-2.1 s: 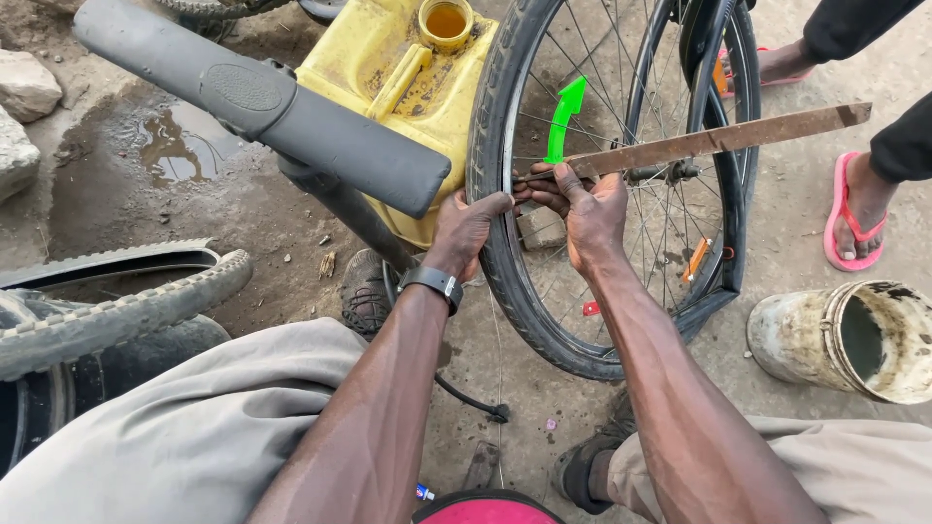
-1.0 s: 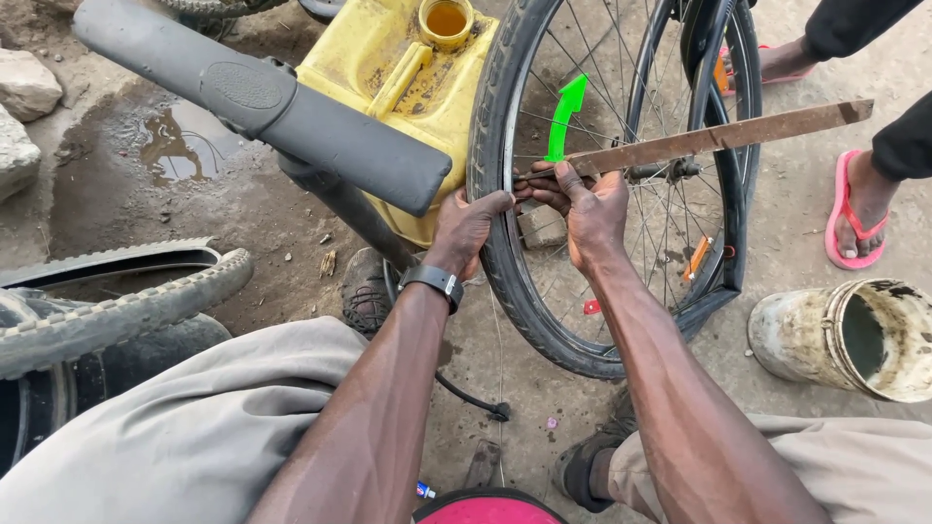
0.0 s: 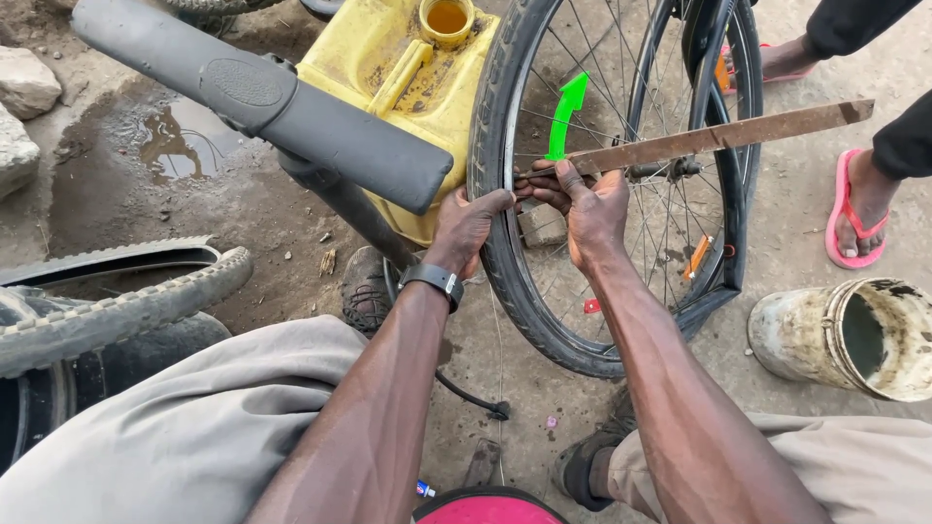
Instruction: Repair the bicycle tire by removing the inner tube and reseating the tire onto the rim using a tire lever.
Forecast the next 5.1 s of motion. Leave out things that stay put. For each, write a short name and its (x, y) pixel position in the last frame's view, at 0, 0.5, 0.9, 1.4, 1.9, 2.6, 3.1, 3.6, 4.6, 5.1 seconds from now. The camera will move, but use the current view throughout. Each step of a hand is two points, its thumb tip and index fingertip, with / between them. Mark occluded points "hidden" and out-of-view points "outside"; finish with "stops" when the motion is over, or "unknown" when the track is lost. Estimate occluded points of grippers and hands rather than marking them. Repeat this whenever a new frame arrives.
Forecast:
long rusty metal file (tire lever): (709, 138) (709, 137) (711, 137) (733, 211) (571, 392) (503, 353) (509, 332) stops
bicycle front wheel with black tire and colored reflectors: (617, 160) (617, 158) (620, 158) (627, 175) (645, 196) (633, 167) (635, 160) (635, 159) stops
black rubber inner tube: (734, 204) (734, 204) (734, 204) (734, 204) (734, 204) (734, 204) (721, 210) (715, 215) (699, 212) (683, 212)
left hand: (515, 196)/(501, 186) (518, 194)/(500, 185) (514, 196)/(500, 188) (517, 209)/(489, 204) (529, 300)/(533, 278) (581, 355)/(579, 350) (528, 296)/(528, 300) (577, 340)/(572, 334) (552, 311)/(549, 303) (561, 313)/(561, 305)
right hand: (558, 160)/(563, 155) (559, 159)/(563, 154) (560, 162)/(567, 156) (575, 246)/(583, 236) (552, 441)/(553, 440) (554, 422)/(553, 410) (617, 389)/(634, 339) (585, 379)/(607, 337) (602, 384)/(614, 332) (724, 184)/(735, 169)

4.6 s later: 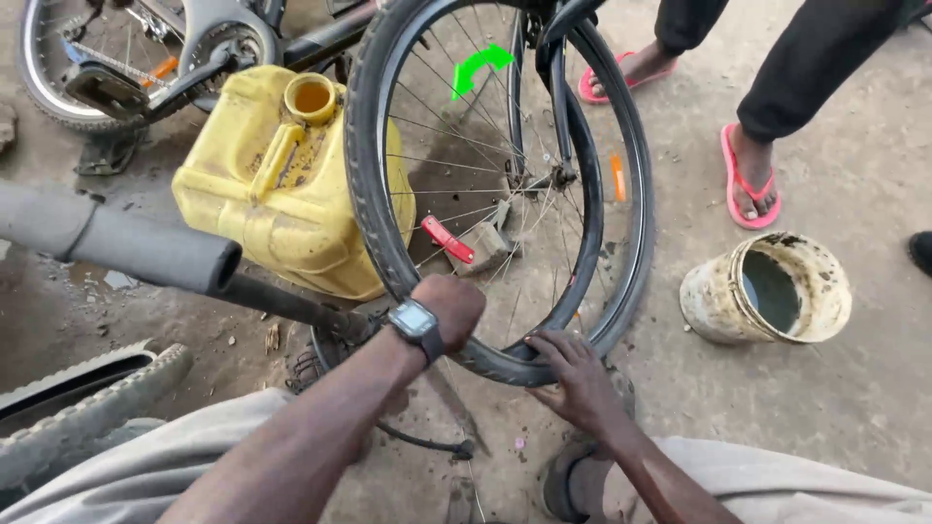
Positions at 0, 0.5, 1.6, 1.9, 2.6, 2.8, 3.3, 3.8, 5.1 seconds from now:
black rubber inner tube: (593, 211) (593, 211) (611, 219) (613, 220) (615, 227) (604, 230) (601, 238) (606, 247) (616, 306)
left hand: (462, 334)/(457, 327) (468, 334)/(470, 326) (501, 355)/(497, 365) (491, 366)/(494, 361) (526, 375)/(519, 376) (481, 345)/(483, 345) (495, 361)/(493, 362) (526, 379)/(526, 368) (479, 360)/(485, 346)
right hand: (528, 392)/(524, 340) (592, 184)/(599, 169) (540, 352)/(537, 335) (505, 404)/(511, 362) (557, 395)/(556, 349) (526, 389)/(531, 346) (510, 394)/(518, 364) (537, 391)/(542, 375) (514, 359)/(515, 350)

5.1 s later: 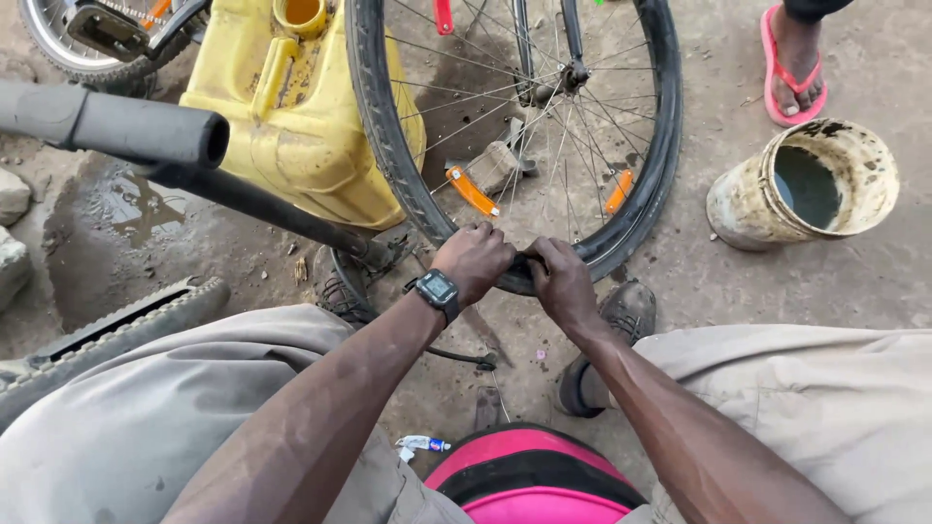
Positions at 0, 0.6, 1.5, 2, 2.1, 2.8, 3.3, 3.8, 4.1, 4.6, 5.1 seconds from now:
bicycle front wheel with black tire and colored reflectors: (521, 82) (526, 75) (531, 68) (529, 67) (534, 60) (521, 70) (526, 66) (525, 68) (520, 68) (533, 58) (530, 66)
black rubber inner tube: (635, 211) (638, 214) (636, 224) (639, 213) (645, 210) (641, 203) (643, 184) (644, 183) (645, 179) (644, 173) (643, 182)
left hand: (494, 269)/(499, 255) (491, 259)/(495, 259) (477, 251)/(476, 257) (479, 250)/(476, 249) (492, 256)/(492, 249) (523, 281)/(523, 280) (490, 262)/(501, 237) (522, 269)/(517, 262) (506, 267)/(504, 270) (495, 256)/(496, 248) (508, 270)/(510, 265)
right hand: (527, 263)/(527, 254) (518, 295)/(524, 266) (520, 295)/(522, 258) (512, 298)/(513, 272) (508, 293)/(515, 266) (557, 300)/(558, 256) (476, 271)/(496, 249) (557, 296)/(548, 250) (536, 307)/(542, 265) (506, 271)/(530, 225) (577, 293)/(564, 241)

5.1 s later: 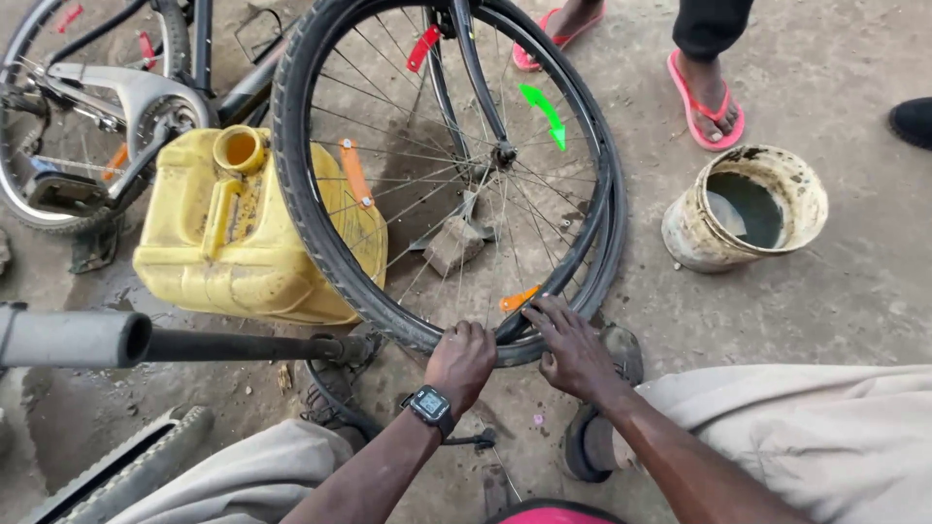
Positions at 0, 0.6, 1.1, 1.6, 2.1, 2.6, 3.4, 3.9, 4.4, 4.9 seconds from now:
bicycle front wheel with black tire and colored reflectors: (454, 163) (456, 162) (450, 167) (448, 166) (449, 160) (447, 169) (448, 171) (446, 171) (447, 165) (440, 179)
black rubber inner tube: (582, 245) (590, 245) (588, 249) (587, 254) (591, 245) (585, 263) (588, 274) (586, 282) (582, 292) (581, 309)
left hand: (476, 352)/(477, 347) (450, 345)/(460, 321) (488, 356)/(491, 341) (480, 360)/(487, 347) (497, 347)/(502, 346) (457, 345)/(464, 331) (491, 359)/(497, 351) (518, 357)/(519, 353) (522, 356)/(527, 348) (547, 348)/(548, 341)
right hand: (547, 362)/(523, 314) (489, 374)/(494, 347) (554, 340)/(533, 312) (537, 364)/(531, 332) (524, 359)/(521, 345) (514, 377)/(510, 317) (531, 367)/(533, 346) (568, 353)/(554, 316) (576, 329)/(569, 315) (600, 311)/(588, 287)

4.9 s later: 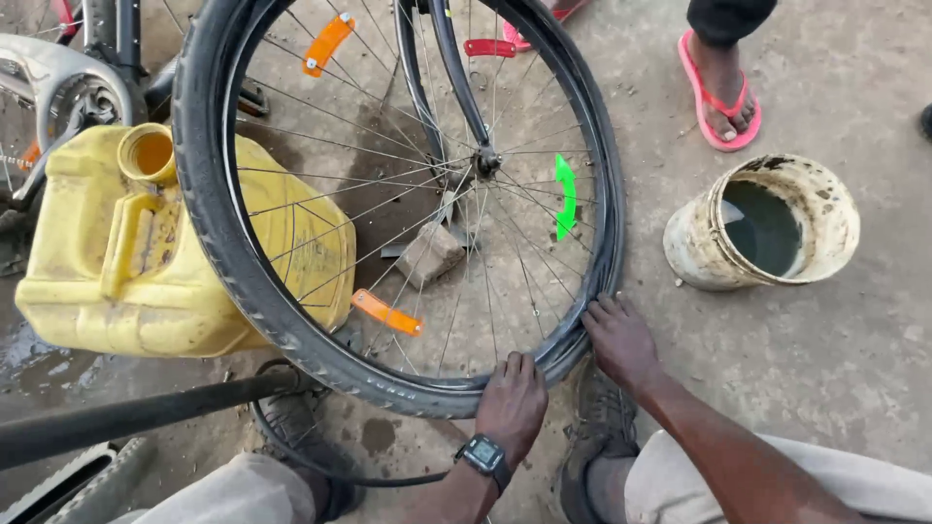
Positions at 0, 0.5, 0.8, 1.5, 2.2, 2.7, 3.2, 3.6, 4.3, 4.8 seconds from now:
bicycle front wheel with black tire and colored reflectors: (411, 178) (411, 164) (386, 160) (384, 165) (422, 178) (431, 191) (409, 188) (413, 193) (412, 195) (405, 187)
black rubber inner tube: (571, 335) (575, 322) (577, 322) (585, 310) hidden hidden hidden hidden hidden hidden
left hand: (530, 385)/(532, 375) (541, 378)/(543, 366) (562, 362)/(562, 355) (540, 371)/(559, 352) (513, 362)/(529, 334) (277, 250)/(172, 202) (206, 190)/(141, 162) (218, 185)/(207, 226) (217, 201)/(194, 210) (236, 222)/(188, 199)
right hand: (592, 335)/(580, 307) (608, 314)/(587, 289) (596, 341)/(587, 310) (611, 287)/(602, 271) (592, 317)/(586, 314) (503, 361)/(521, 353) (465, 363)/(473, 373) (400, 362)/(407, 377) (289, 391)/(298, 336) (323, 309)/(312, 304)

